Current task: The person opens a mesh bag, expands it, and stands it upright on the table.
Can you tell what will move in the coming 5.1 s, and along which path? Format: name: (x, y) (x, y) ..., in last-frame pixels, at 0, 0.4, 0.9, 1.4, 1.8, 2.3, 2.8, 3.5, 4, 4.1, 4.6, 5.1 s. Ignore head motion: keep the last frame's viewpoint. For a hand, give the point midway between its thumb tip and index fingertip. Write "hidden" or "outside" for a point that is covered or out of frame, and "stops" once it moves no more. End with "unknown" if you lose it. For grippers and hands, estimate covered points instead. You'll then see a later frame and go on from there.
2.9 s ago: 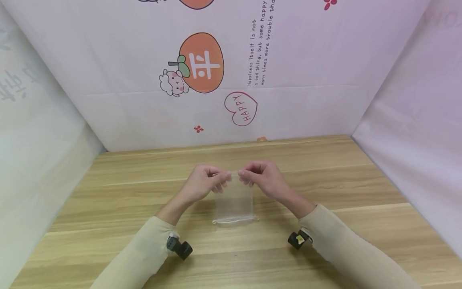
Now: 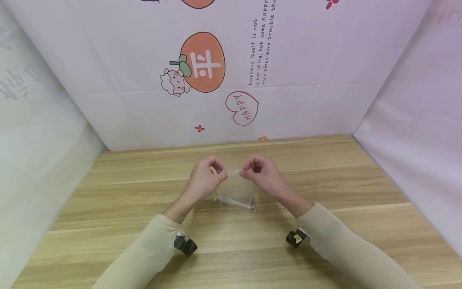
translucent white mesh drawstring bag: (235, 188) (237, 190) (234, 191) (234, 183) (236, 187) (236, 188) (234, 182) (236, 186) (236, 174) (235, 169) (233, 166) (230, 166)
left hand: (229, 173) (235, 172) (229, 173) (229, 167) (237, 170) (237, 174) (236, 168) (235, 168) (235, 166) (233, 168) stops

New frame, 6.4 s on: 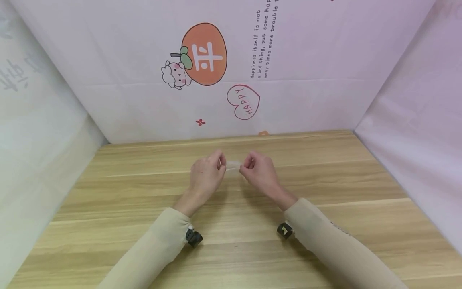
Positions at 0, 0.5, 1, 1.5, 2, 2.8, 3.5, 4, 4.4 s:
translucent white mesh drawstring bag: (232, 166) (234, 166) (235, 167) (235, 169) (233, 163) (237, 169) (234, 171) (233, 158) (233, 156)
left hand: (227, 164) (228, 166) (229, 165) (230, 164) (235, 160) (236, 156) (236, 157) (232, 158) (234, 162)
right hand: (248, 168) (249, 166) (251, 167) (245, 166) (243, 163) (242, 158) (242, 158) (243, 155) (245, 159)

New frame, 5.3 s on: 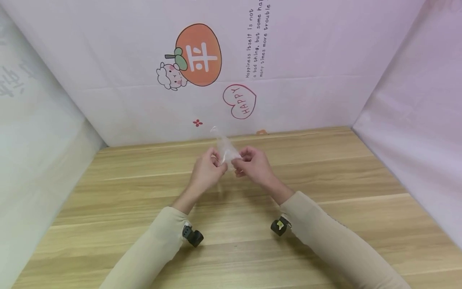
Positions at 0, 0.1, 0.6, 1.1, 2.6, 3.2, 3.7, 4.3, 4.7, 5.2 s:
translucent white mesh drawstring bag: (227, 150) (229, 150) (229, 149) (229, 151) (231, 171) (229, 166) (227, 164) (229, 161) (226, 154) (225, 153)
left hand: (228, 163) (226, 163) (228, 161) (229, 162) (231, 160) (228, 157) (225, 154) (227, 161) (226, 157) (225, 161)
right hand: (239, 161) (240, 161) (239, 161) (240, 162) (242, 151) (237, 152) (240, 158) (239, 155) (238, 159) (239, 159)

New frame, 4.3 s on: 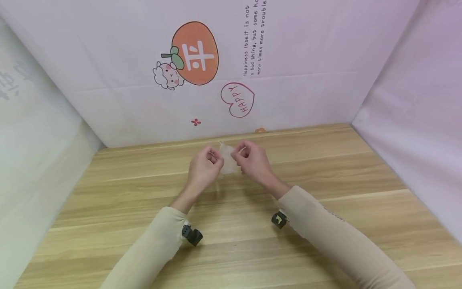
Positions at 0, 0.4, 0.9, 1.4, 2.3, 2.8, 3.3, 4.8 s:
translucent white mesh drawstring bag: (228, 160) (225, 153) (224, 152) (224, 155) (222, 150) (221, 140) (223, 142) (231, 159)
left hand: (225, 160) (224, 156) (223, 160) (222, 156) (218, 148) (216, 143) (218, 147) (223, 151)
right hand: (238, 154) (237, 158) (238, 158) (237, 157) (242, 151) (238, 155) (239, 146) (247, 148)

